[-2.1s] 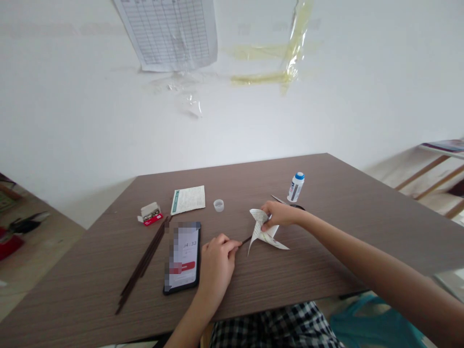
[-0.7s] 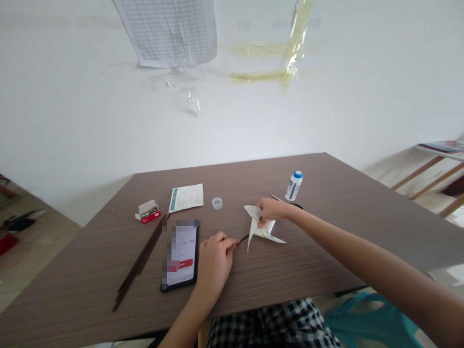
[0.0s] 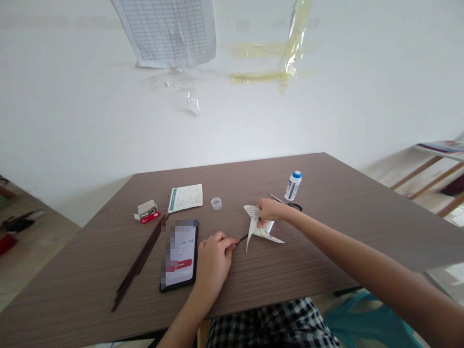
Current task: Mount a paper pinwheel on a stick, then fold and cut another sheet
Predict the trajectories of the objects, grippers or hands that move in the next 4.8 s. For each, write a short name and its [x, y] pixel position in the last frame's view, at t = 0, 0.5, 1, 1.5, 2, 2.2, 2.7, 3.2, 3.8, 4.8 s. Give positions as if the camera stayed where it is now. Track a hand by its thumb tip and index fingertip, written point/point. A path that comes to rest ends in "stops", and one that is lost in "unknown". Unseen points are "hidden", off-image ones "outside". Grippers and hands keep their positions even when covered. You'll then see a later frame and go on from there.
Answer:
white paper pinwheel: [260, 226] [259, 225] [259, 225] [259, 225] [257, 225] [255, 224] [253, 219] [249, 214] [249, 213] [240, 211]
thin brown stick: [239, 241] [239, 241] [239, 240] [239, 241] [239, 242] [238, 242] [239, 242] [244, 244] [245, 251] [264, 226]
left hand: [228, 245]/[238, 243] [229, 244]/[239, 243] [228, 245]/[239, 243] [229, 245]/[239, 243] [229, 245]/[240, 243] [229, 244]/[239, 243] [231, 248]/[236, 246] [237, 259]/[243, 257] [236, 258]/[242, 256] [225, 239]/[230, 237]

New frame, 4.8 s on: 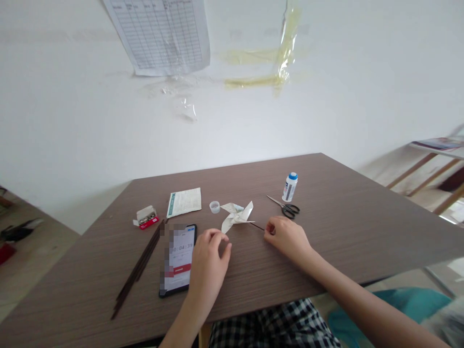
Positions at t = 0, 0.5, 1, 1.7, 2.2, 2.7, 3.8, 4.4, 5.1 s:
white paper pinwheel: [238, 215] [236, 212] [244, 212] [249, 210] [254, 214] [255, 211] [266, 218] [254, 227] [254, 227]
thin brown stick: [262, 228] [262, 231] [262, 247] [262, 247] [262, 247] [262, 247] [239, 258] [236, 252] [237, 249]
left hand: [223, 243]/[228, 241] [233, 221]/[240, 220] [237, 222]/[244, 214] [240, 220]/[246, 209] [239, 220]/[247, 218] [232, 223]/[238, 213] [234, 247]/[238, 235] [230, 252]/[240, 246] [228, 251]/[239, 248]
right hand: [268, 231]/[266, 236] [270, 235]/[265, 238] [261, 208]/[258, 212] [247, 216]/[251, 215] [249, 220]/[255, 217] [251, 215]/[258, 213] [265, 219]/[270, 215] [254, 227]/[254, 223] [254, 228]/[255, 223]

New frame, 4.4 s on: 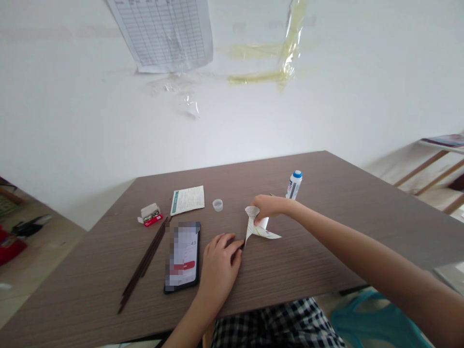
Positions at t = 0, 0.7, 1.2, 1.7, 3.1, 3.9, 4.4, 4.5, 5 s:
white paper pinwheel: [258, 225] [258, 225] [259, 225] [259, 223] hidden [254, 221] [253, 220] [253, 220] [253, 208]
thin brown stick: [240, 250] [240, 248] [242, 243] [242, 245] [242, 246] [242, 249] [239, 252] [239, 250] [243, 234]
left hand: [234, 250]/[243, 244] [232, 249]/[243, 246] [232, 249]/[244, 242] [232, 250]/[245, 242] [231, 249]/[244, 243] [233, 249]/[239, 246] [227, 259]/[233, 264] [227, 257]/[234, 262] [235, 240]/[243, 240]

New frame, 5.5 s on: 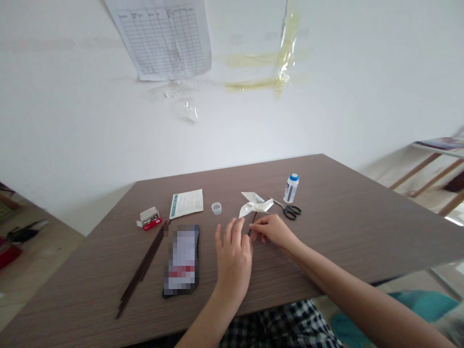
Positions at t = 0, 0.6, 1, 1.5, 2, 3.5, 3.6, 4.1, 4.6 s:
white paper pinwheel: [256, 205] [257, 193] [275, 184] [316, 159] [302, 180] stops
thin brown stick: [250, 231] [274, 222] [295, 215] [326, 190] [321, 201] [319, 197] [318, 197] [320, 201] [320, 201]
left hand: [243, 238]/[250, 237] [238, 244]/[244, 244] [245, 247]/[249, 245] [276, 240]/[272, 231] [280, 240]/[276, 228] [278, 242]/[276, 227] [278, 243]/[275, 227] [274, 245]/[273, 229] [245, 249]/[249, 233]
right hand: [245, 227]/[250, 236] [268, 217]/[268, 221] [285, 209]/[288, 214] [317, 182]/[319, 186] [310, 195]/[316, 201] [318, 195]/[314, 196] [316, 193]/[313, 195] [290, 208]/[295, 210] [288, 200]/[294, 195]

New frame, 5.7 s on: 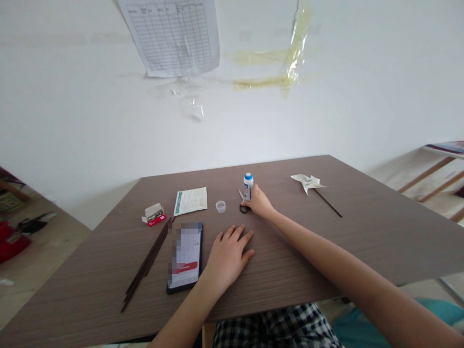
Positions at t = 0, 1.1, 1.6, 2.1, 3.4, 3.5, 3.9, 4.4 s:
white glue bottle with blue top: [248, 187] [222, 185] stops
black-handled scissors: [244, 204] [221, 202] stops
printed paper square with teal stripe: [191, 201] [191, 201] [194, 196] [194, 195] [251, 223] [253, 226] [254, 225] [251, 227]
left hand: [249, 248]/[252, 233] [196, 214]/[198, 208] [196, 210]/[198, 205] [196, 206]/[194, 210] [259, 237]/[259, 244] [260, 237]/[260, 243] [249, 230]/[253, 223] [246, 233]/[241, 217]
right hand: [244, 204]/[246, 191] [242, 210]/[241, 204] [258, 228]/[251, 215] [258, 228]/[250, 216] [273, 213]/[264, 208] [273, 214]/[263, 209] [272, 213]/[262, 207] [258, 232]/[250, 217]

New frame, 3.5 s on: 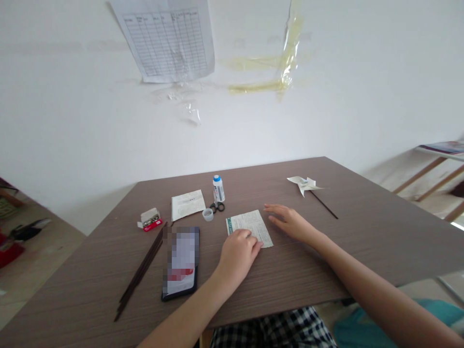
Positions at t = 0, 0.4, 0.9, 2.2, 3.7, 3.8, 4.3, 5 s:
left hand: [257, 242]/[256, 247] [245, 234]/[250, 227] [243, 237]/[238, 221] [246, 239]/[243, 223] [246, 239]/[248, 236] [243, 236]/[244, 236] [234, 231]/[246, 215] [235, 233]/[243, 228]
right hand: [269, 218]/[260, 212] [269, 217]/[259, 211] [254, 237]/[247, 221] [256, 240]/[252, 216] [264, 229]/[259, 231] [264, 226]/[260, 229] [262, 222]/[258, 220] [262, 226]/[254, 226]

